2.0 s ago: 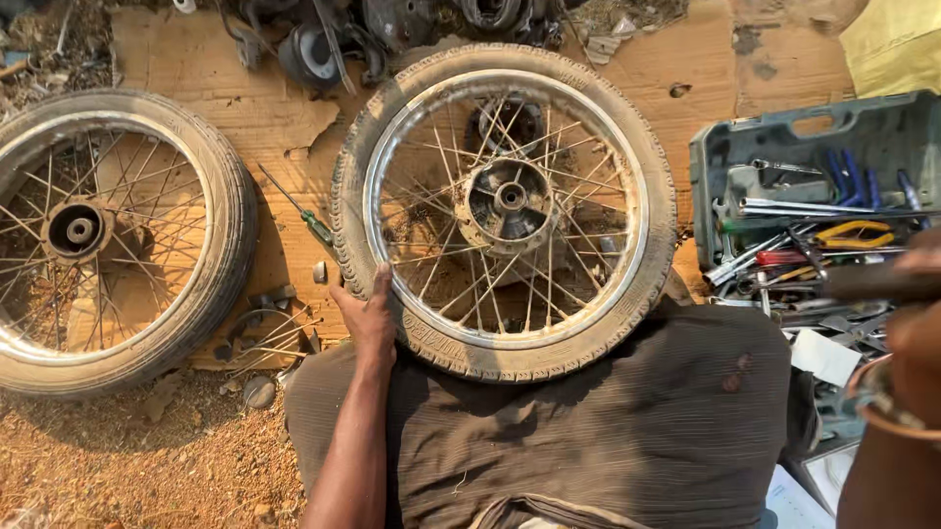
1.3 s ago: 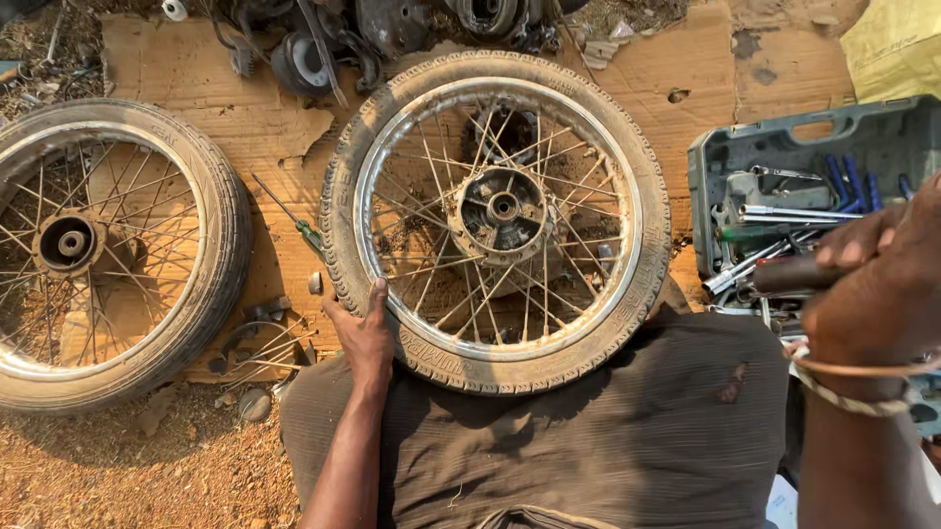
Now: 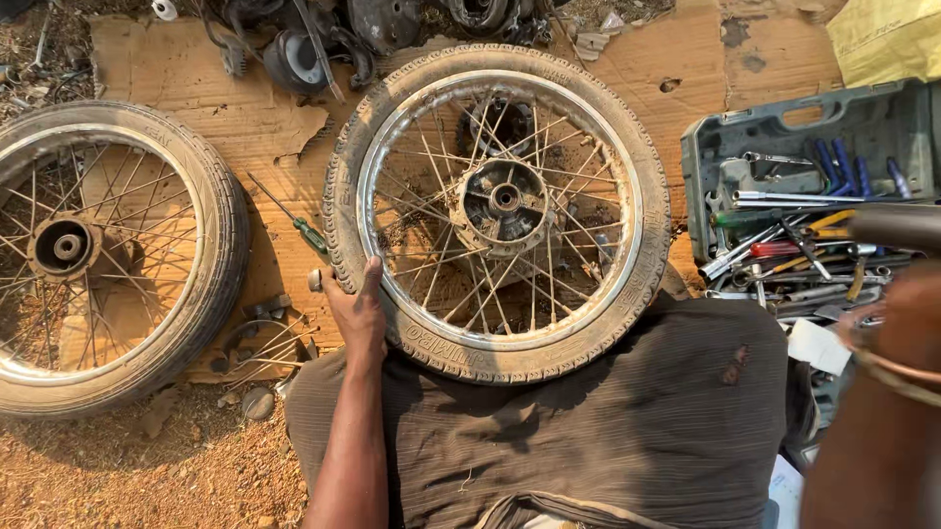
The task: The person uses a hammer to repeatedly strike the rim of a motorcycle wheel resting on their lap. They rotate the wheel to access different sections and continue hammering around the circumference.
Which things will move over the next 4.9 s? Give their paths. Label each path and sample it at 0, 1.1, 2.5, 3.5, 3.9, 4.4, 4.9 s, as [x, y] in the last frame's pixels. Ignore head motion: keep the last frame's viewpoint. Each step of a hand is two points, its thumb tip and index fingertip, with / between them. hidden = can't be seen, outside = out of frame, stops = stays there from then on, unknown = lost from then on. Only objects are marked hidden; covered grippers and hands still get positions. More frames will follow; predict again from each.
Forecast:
steel hammer: [909, 226] [697, 228] [772, 213] [828, 229] [719, 225] [594, 245] [648, 255]
left hand: [381, 263]/[335, 265] [381, 272]/[327, 276] [375, 269]/[317, 286] [388, 275]/[317, 285] [387, 276]/[321, 276] [384, 274]/[321, 273] [384, 281]/[328, 285]
right hand: [821, 232]/[841, 240] [643, 315]/[656, 318] [698, 303]/[718, 299] [769, 207]/[790, 212] [661, 310]/[673, 314] [566, 299]/[579, 301] [615, 329]/[624, 334]

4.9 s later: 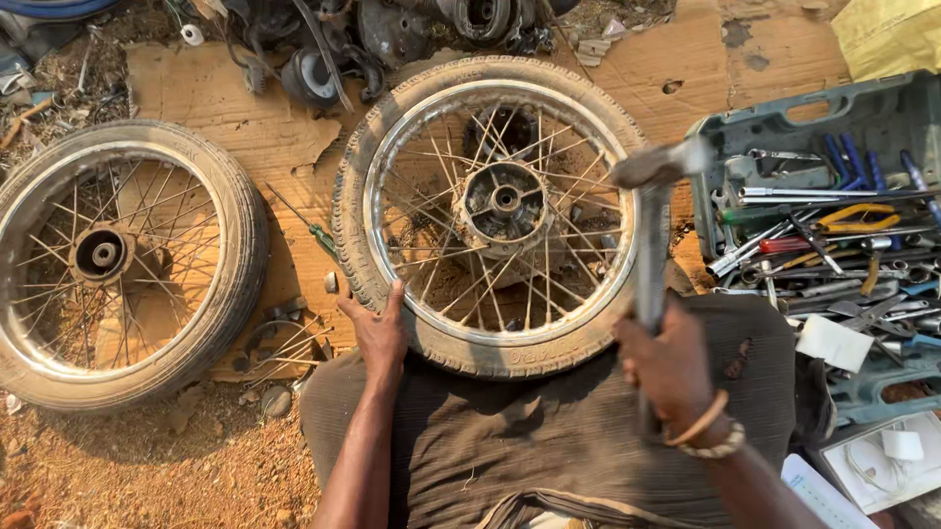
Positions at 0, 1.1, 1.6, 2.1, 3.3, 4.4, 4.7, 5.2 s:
steel hammer: [651, 253] [815, 229] [896, 225] [746, 217] [616, 268] [891, 235] [623, 263] [824, 223]
left hand: [396, 284]/[343, 289] [397, 278]/[363, 287] [394, 281]/[354, 290] [394, 281]/[355, 290] [391, 279]/[332, 290] [399, 280]/[351, 293] stops
right hand: [620, 326]/[630, 331] [776, 183]/[793, 185] [797, 213]/[797, 242] [683, 314]/[700, 316] [589, 300]/[600, 301] [839, 219]/[865, 225] [584, 314]/[600, 312] [676, 231]/[684, 239]

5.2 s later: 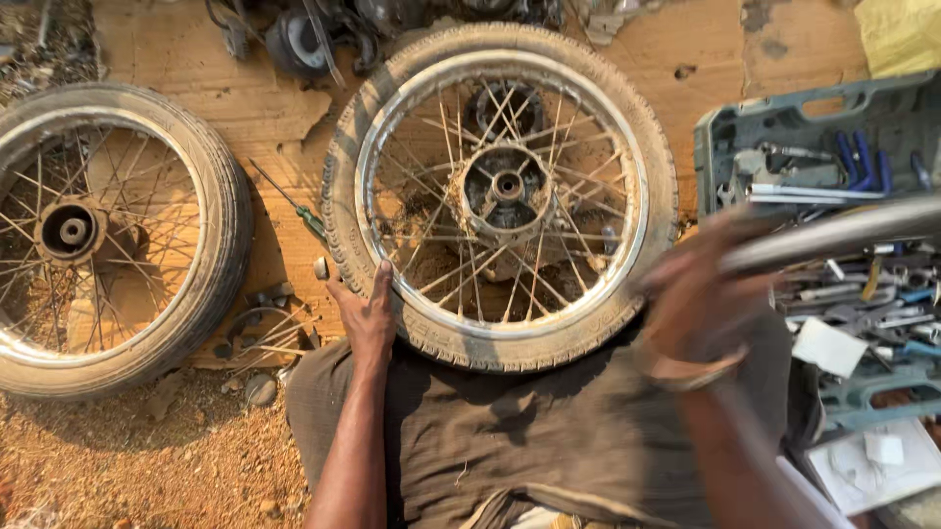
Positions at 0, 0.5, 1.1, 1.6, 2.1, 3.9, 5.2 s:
spoked motorcycle wheel with treaded tire: [501, 197] [502, 197] [510, 203] [502, 203] [509, 206] [535, 209] [519, 214]
steel hammer: [845, 232] [835, 237] [824, 241] [624, 298] [877, 320] [625, 338] [899, 322]
left hand: [388, 266]/[335, 270] [388, 264]/[326, 268] [385, 260]/[336, 261] [382, 264]/[337, 267] [377, 260]/[316, 261] outside [390, 268]/[356, 270]
right hand: [686, 231]/[694, 240] [849, 264]/[883, 270] [712, 339]/[726, 343] [587, 339]/[597, 341] [726, 334]/[741, 345] [594, 377]/[596, 379] [925, 279]/[903, 285]

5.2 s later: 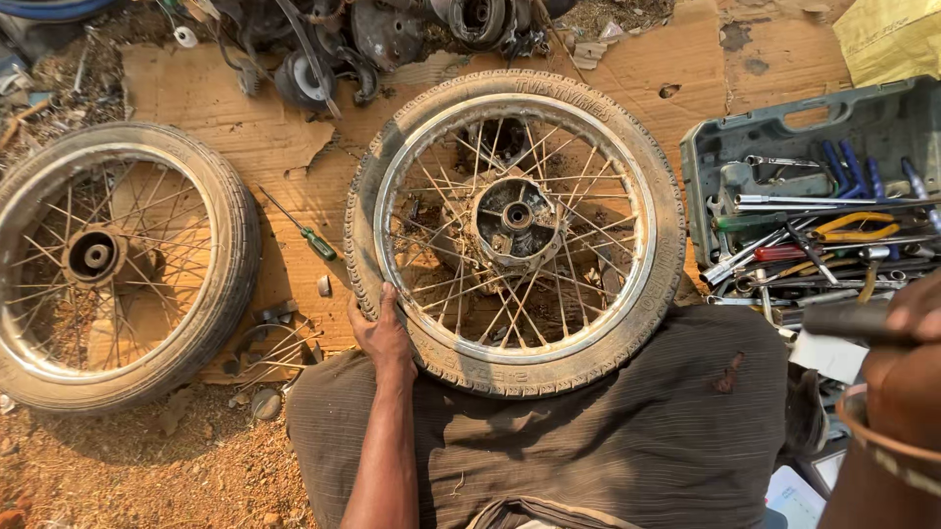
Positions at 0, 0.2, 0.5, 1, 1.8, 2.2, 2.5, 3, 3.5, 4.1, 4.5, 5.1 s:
steel hammer: [870, 320] [745, 250] [837, 252] [621, 282] [668, 231] [666, 322] [649, 330] [642, 331] [641, 332] [650, 296] [655, 282] [651, 333]
left hand: [391, 285]/[360, 289] [391, 288]/[355, 296] [384, 289]/[351, 293] [381, 292]/[350, 294] [380, 292]/[346, 298] [384, 286]/[330, 291] [537, 240]/[543, 237] [548, 229]/[544, 227] [550, 234]/[548, 238] [578, 221]/[573, 217] [570, 225]/[561, 223] [567, 258]/[559, 257]
right hand: [890, 277]/[873, 284] [638, 282]/[645, 288] [750, 322]/[763, 327] [595, 334]/[608, 334] [617, 296]/[630, 299] [627, 365]/[640, 366] [614, 369]/[625, 372] [605, 369]/[614, 374] [606, 370]/[615, 373] [592, 323]/[601, 323] [585, 320]/[596, 322] [615, 365]/[622, 368]

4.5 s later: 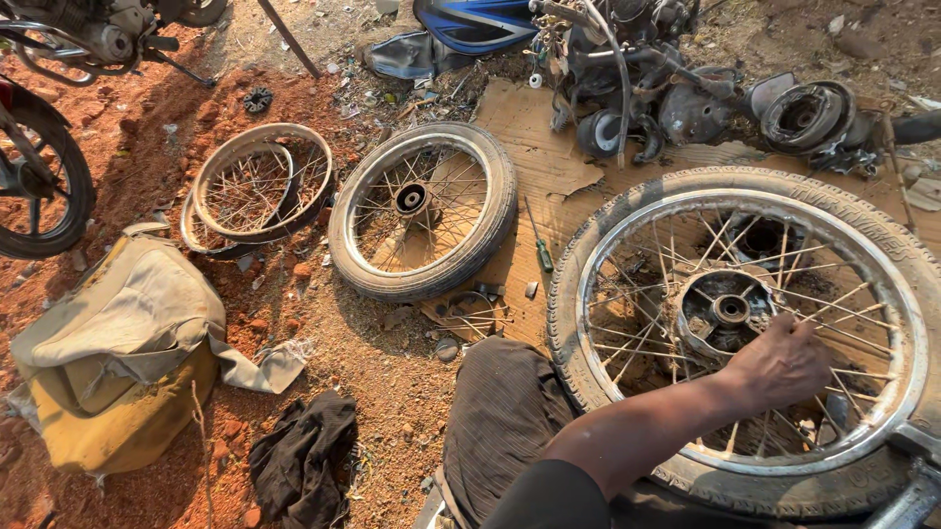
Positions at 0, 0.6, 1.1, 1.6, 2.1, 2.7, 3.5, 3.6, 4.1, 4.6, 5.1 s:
steel hammer: [912, 500] outside outside outside outside outside [833, 436] [911, 454] [783, 426] outside outside
left hand: [814, 368]/[802, 361] [790, 401]/[780, 395] [814, 419]/[807, 415] [720, 140]/[703, 81] [580, 282]/[544, 270] [595, 316]/[549, 304] [587, 309]/[551, 300] [586, 309]/[546, 298] [586, 311]/[548, 299] [589, 315]/[540, 299] [584, 309]/[544, 299]
right hand: [778, 480]/[792, 491] outside outside outside outside outside [775, 458]/[797, 468] [819, 503]/[839, 516] [765, 437]/[782, 451] [823, 454]/[841, 464] outside

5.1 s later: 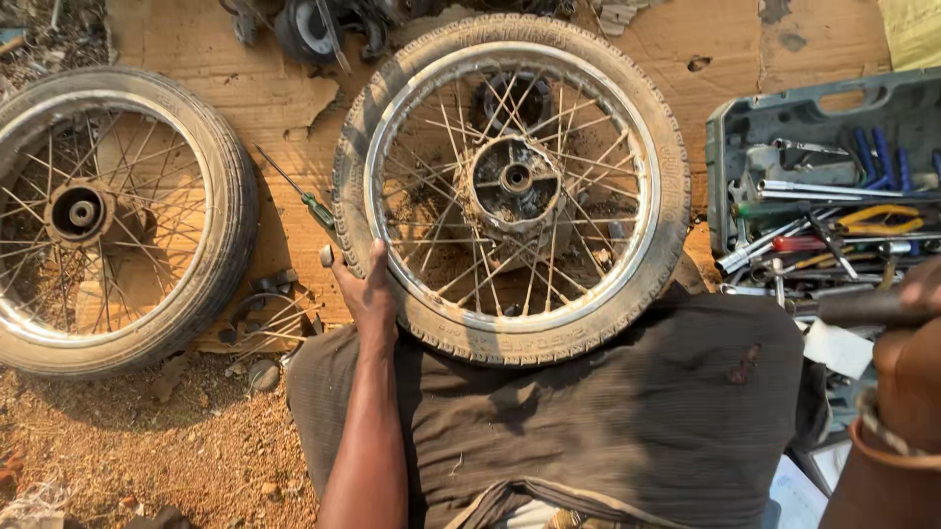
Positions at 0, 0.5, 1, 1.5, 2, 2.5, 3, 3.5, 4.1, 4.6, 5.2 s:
steel hammer: [882, 306] [719, 256] [606, 281] [777, 273] [863, 281] [650, 351] [637, 340] [637, 340] [638, 337] [637, 337] [646, 274]
left hand: [383, 245]/[337, 251] [387, 250]/[342, 259] [386, 249]/[338, 248] [381, 243]/[338, 250] [385, 243]/[321, 253] [531, 240]/[523, 247] [519, 222]/[512, 230] [514, 187]/[506, 153] [544, 238]/[547, 240] [584, 216]/[593, 185] [389, 244]/[322, 243]
right hand: [863, 262]/[886, 259] [677, 342]/[692, 341] [577, 332]/[589, 330] [648, 270]/[660, 276] [731, 317]/[744, 335] [613, 389]/[625, 392] [602, 379]/[611, 381] [599, 381]/[611, 383] [600, 376]/[612, 378] [600, 377]/[613, 380] [629, 322]/[617, 345]

